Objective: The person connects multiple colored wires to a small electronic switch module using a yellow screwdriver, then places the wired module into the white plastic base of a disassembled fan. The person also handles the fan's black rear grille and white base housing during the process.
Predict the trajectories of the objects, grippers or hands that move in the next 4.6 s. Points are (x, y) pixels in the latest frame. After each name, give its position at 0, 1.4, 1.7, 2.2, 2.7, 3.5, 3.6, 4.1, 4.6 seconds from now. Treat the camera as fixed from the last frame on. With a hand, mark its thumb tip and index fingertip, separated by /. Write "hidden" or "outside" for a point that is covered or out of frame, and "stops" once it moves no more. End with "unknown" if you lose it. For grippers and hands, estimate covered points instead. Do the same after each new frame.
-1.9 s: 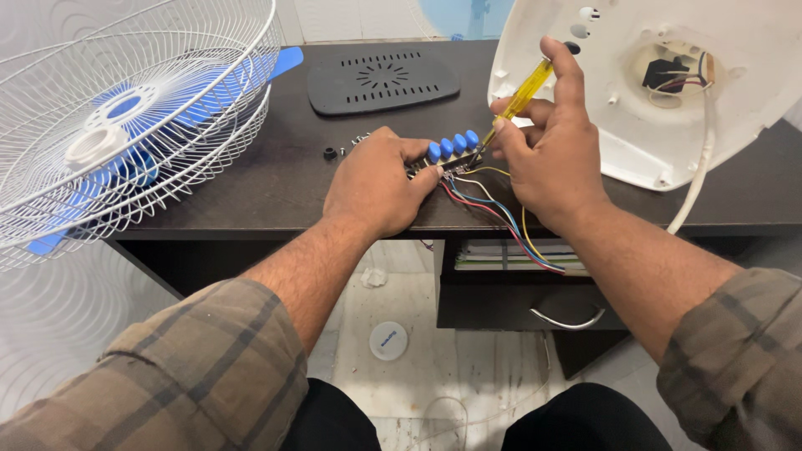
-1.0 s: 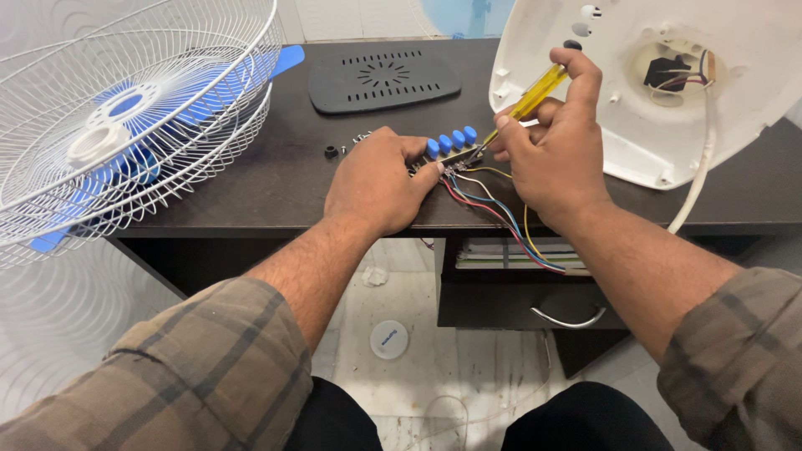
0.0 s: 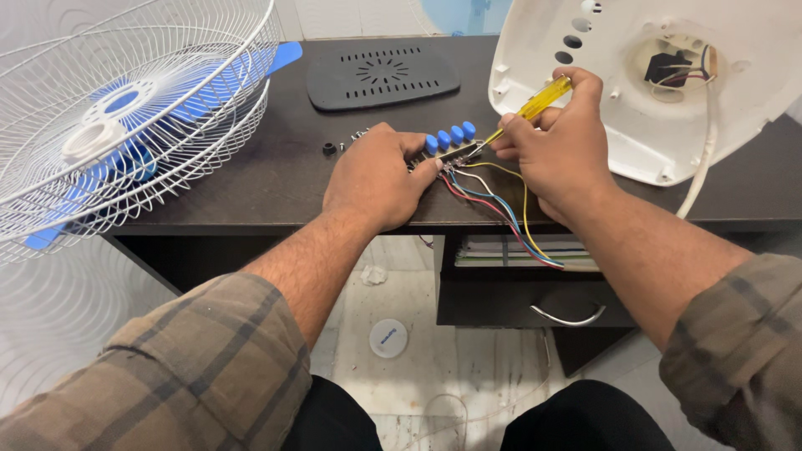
yellow screwdriver: (531, 108) (532, 116) (523, 115) (516, 115) (501, 125) (505, 119) (515, 113) (543, 108) (551, 111)
left hand: (437, 165)/(434, 152) (422, 147)/(412, 141) (418, 140)/(415, 146) (418, 141)/(421, 150) (456, 182)/(436, 130) (443, 170)/(429, 138) (438, 165)/(426, 128) (429, 131)/(411, 151) (415, 119)/(414, 170)
right hand: (507, 119)/(553, 76) (528, 103)/(562, 93) (520, 105)/(552, 90) (506, 114)/(533, 92) (486, 132)/(499, 113) (493, 125)/(505, 110) (515, 102)/(528, 96) (547, 96)/(561, 91) (523, 106)/(531, 100)

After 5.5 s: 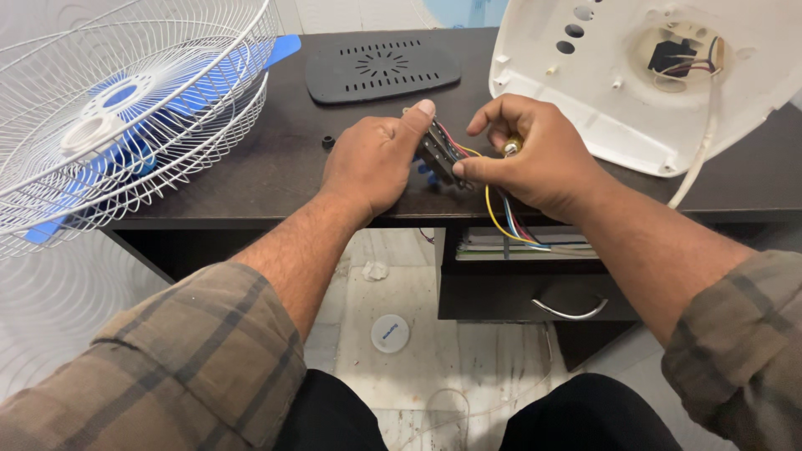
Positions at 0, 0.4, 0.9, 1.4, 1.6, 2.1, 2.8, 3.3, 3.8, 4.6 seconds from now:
yellow screwdriver: (513, 145) (542, 120) (515, 135) (520, 130) (524, 126) (564, 108) (748, 52) (674, 92) (641, 69) (790, 97)
switch module with blue buttons: (439, 153) (438, 133) (440, 120) (449, 122) (452, 122) (445, 115) (413, 105) (415, 105) (415, 112) (416, 122)
left hand: (426, 105)/(402, 175) (403, 99)/(406, 147) (398, 97)/(407, 142) (414, 116)/(408, 157) (425, 129)/(429, 134) (431, 151)/(416, 116) (429, 141)/(391, 127) (429, 145)/(393, 132) (430, 148)/(394, 134) (419, 151)/(388, 138)
right hand: (455, 174)/(471, 138) (489, 117)/(495, 112) (474, 144)/(475, 128) (482, 136)/(490, 123) (486, 134)/(494, 114) (526, 90)/(526, 82) outside/(694, 26) (646, 91)/(667, 72) (641, 78)/(636, 50) (744, 66)/(792, 79)

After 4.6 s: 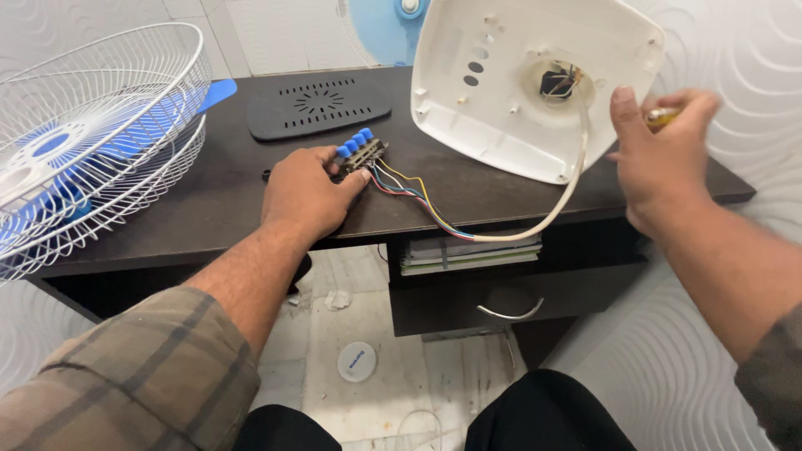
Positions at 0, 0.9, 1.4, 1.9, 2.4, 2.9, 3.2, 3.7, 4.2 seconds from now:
yellow screwdriver: (660, 118) (637, 134) (631, 136) (634, 131) (633, 132) (630, 129) (637, 127) stops
white plastic fan base: (536, 75) (540, 65) (539, 63) (548, 56) (543, 65) (545, 56) stops
white cable with colored wires: (536, 229) (543, 224) (494, 177) (534, 142) (502, 170) (517, 140) (519, 119) (541, 128) (539, 85)
left hand: (366, 178)/(336, 167) (505, 247)/(500, 236) (482, 192)/(474, 189) (528, 151)/(519, 153) (485, 182)/(477, 171) (501, 154)/(491, 160) (501, 134)/(490, 143) (529, 139)/(505, 156) (515, 92)/(501, 118)
right hand: (622, 95)/(661, 103) (594, 116)/(589, 108) (585, 120)/(586, 105) (563, 125)/(596, 106) (561, 125)/(589, 108) (554, 125)/(593, 109) (563, 114)/(594, 103) (561, 122)/(594, 111) (569, 123)/(593, 99)

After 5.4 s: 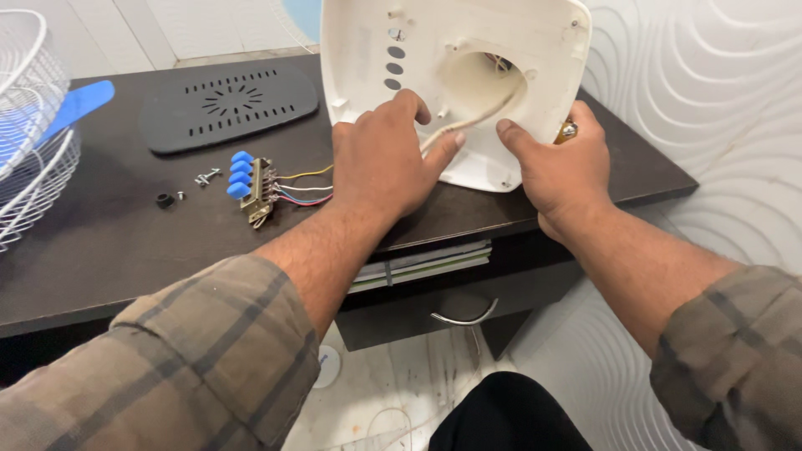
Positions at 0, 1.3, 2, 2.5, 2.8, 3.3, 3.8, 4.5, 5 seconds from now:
switch module with blue buttons: (254, 187) (259, 160) (361, 116) (388, 88) (392, 76) (395, 73) (394, 83) stops
white cable with colored wires: (444, 132) (457, 188) stops
left hand: (458, 137)/(420, 125) (293, 158)/(264, 139) (392, 91)/(360, 82) (391, 50)/(372, 58) (395, 37)/(376, 51) (396, 47)/(375, 55) (369, 96)/(362, 73) (389, 126)/(381, 133) (381, 140)/(378, 132)
right hand: (501, 127)/(528, 112) (508, 146)/(530, 115) (517, 172)/(523, 107) (516, 168)/(523, 104) stops

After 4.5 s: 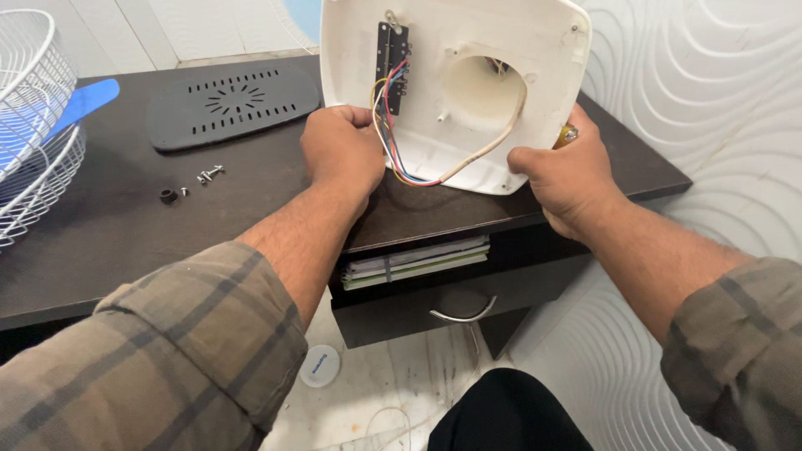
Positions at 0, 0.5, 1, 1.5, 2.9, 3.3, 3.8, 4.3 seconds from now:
yellow screwdriver: (566, 135) (566, 133) (570, 140) (582, 148) (417, 214) (379, 198) (381, 180) (383, 182)
white plastic fan base: (455, 74) (456, 73) (465, 79) (479, 92) (425, 85) stops
left hand: (387, 119)/(380, 126) (379, 133)/(377, 126) (380, 176)/(362, 163) (188, 185)/(172, 174) (201, 198)/(199, 202) (200, 194)/(194, 195) (243, 195)/(238, 189) (323, 178)/(321, 174)
right hand: (510, 160)/(523, 101) (510, 158)/(524, 100) (504, 149)/(534, 104) (544, 161)/(570, 121) (392, 238)/(387, 216) (358, 221)/(345, 206) (389, 193)/(360, 172) (391, 209)/(355, 174)

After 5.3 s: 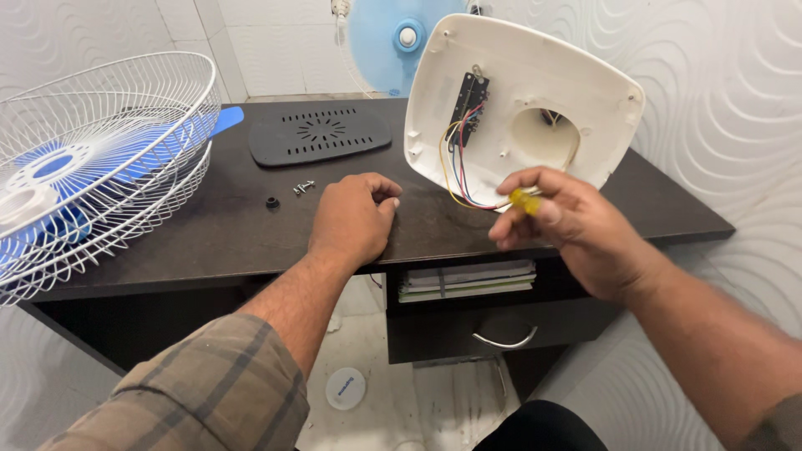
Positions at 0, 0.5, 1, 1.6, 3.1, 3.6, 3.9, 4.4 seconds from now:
yellow screwdriver: (524, 202) (718, 115) (675, 155) (616, 190) hidden (656, 182) (642, 183) (658, 177)
white plastic fan base: (521, 118) (521, 118) (521, 118) (528, 126) (561, 127) (568, 128) stops
white cable with colored wires: (491, 207) (491, 207) (491, 207) (491, 207) (491, 207) (578, 202) (570, 189) (561, 211)
left hand: (394, 202)/(397, 193) (378, 184)/(381, 176) (378, 189)/(381, 183) (391, 197)/(390, 193) (479, 183)/(473, 197) (539, 161)/(533, 171) (535, 144)/(528, 153) (542, 182)/(535, 192)
right hand: (544, 209)/(509, 197) outside/(690, 99) (683, 130)/(650, 132) (573, 205)/(584, 153) (612, 200)/(617, 136) (597, 196)/(622, 141) (588, 182)/(615, 142) (598, 167)/(637, 146)

